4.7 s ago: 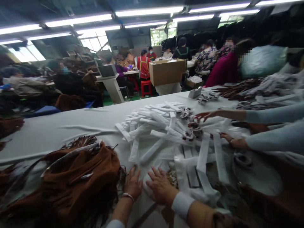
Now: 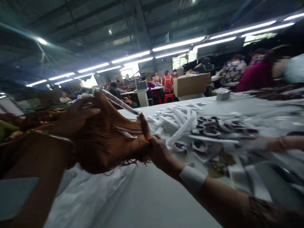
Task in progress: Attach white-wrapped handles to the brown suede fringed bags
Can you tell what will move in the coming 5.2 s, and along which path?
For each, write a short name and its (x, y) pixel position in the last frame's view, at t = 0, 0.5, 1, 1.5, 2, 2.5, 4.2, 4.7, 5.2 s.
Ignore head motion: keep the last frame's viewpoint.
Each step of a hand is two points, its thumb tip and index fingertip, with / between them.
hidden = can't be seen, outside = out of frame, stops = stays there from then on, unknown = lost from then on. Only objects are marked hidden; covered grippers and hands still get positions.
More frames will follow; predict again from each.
brown suede fringed bag: (107, 142) (126, 179) outside (182, 225) outside outside outside outside hidden
right hand: (148, 148)/(146, 147) (184, 196)/(179, 182) (225, 207)/(205, 196) outside/(222, 214) outside/(184, 223) (169, 220)/(168, 222) outside outside unknown

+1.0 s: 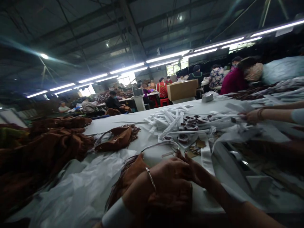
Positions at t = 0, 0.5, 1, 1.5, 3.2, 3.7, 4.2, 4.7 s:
brown suede fringed bag: (152, 190) (166, 187) (164, 208) (163, 207) (194, 206) (187, 226) outside (188, 223)
left hand: (188, 182)/(191, 165) (138, 181)/(139, 180) (141, 174)/(140, 170) (147, 171)/(147, 162) (154, 181)/(156, 187) (158, 187)/(156, 188) (165, 209)/(151, 214) (145, 162)/(152, 168)
right hand: (183, 160)/(176, 160) (190, 172)/(186, 169) (168, 175)/(162, 173) (154, 176)/(154, 177) (148, 199)/(155, 208) (154, 188)/(149, 200) unknown

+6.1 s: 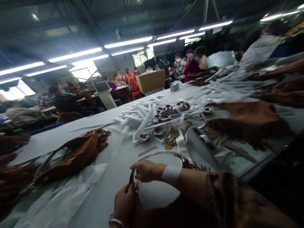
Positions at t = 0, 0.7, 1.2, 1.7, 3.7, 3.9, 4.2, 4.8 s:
brown suede fringed bag: (166, 212) hidden hidden (194, 189) outside outside outside outside
small brown hang tag with string: hidden hidden hidden hidden (132, 198) (137, 201) (146, 205) hidden
right hand: (138, 173)/(133, 172) (162, 126)/(163, 127) (168, 121)/(171, 122) (166, 113)/(166, 116) (167, 126)/(167, 124) (136, 147)/(130, 139) (113, 186)/(115, 182) (132, 189)/(132, 194)

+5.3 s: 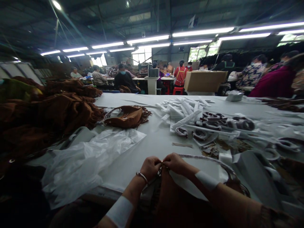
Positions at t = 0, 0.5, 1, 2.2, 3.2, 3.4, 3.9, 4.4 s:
brown suede fringed bag: (183, 206) (185, 205) (185, 205) (185, 205) (215, 208) (220, 210) (207, 181) (198, 169)
small brown hang tag with string: hidden hidden (176, 162) (134, 139) (164, 183) stops
left hand: (161, 165)/(163, 166) (155, 157)/(154, 158) (152, 152)/(149, 152) (138, 138)/(134, 137) (180, 151)/(180, 155) (186, 153)/(183, 156) (181, 146)/(173, 153) (181, 147)/(173, 158)
right hand: (165, 164)/(162, 167) (172, 172)/(175, 177) (174, 164)/(172, 155) (201, 158)/(197, 149) (201, 158)/(198, 153) (196, 158)/(190, 149) (187, 140)/(187, 145) (184, 128)/(184, 128)

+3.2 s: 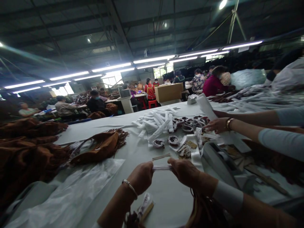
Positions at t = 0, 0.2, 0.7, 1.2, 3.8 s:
brown suede fringed bag: (195, 215) (197, 214) (182, 189) (175, 179) outside
coiled white-wrapped strap: (159, 143) (159, 143) (159, 143) (156, 145) (159, 196)
left hand: (151, 169)/(152, 174) (156, 170)/(154, 174) (149, 164)/(145, 175) (150, 166)/(147, 179) (159, 205)/(159, 196)
right hand: (171, 168)/(168, 164) (166, 171)/(159, 164) (160, 153)/(162, 158) (157, 142)/(158, 141) (157, 194)/(154, 196)

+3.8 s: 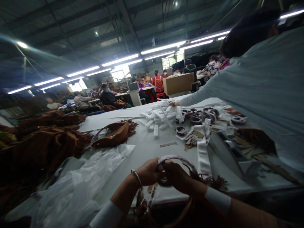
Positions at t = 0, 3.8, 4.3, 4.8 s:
coiled white-wrapped strap: (165, 172) hidden (165, 166) (167, 167)
piece of clear tape: hidden (240, 130) (178, 178) (172, 173)
right hand: (163, 168)/(160, 170) (246, 132)/(241, 134) (196, 190)/(190, 193) (182, 183)/(174, 184)

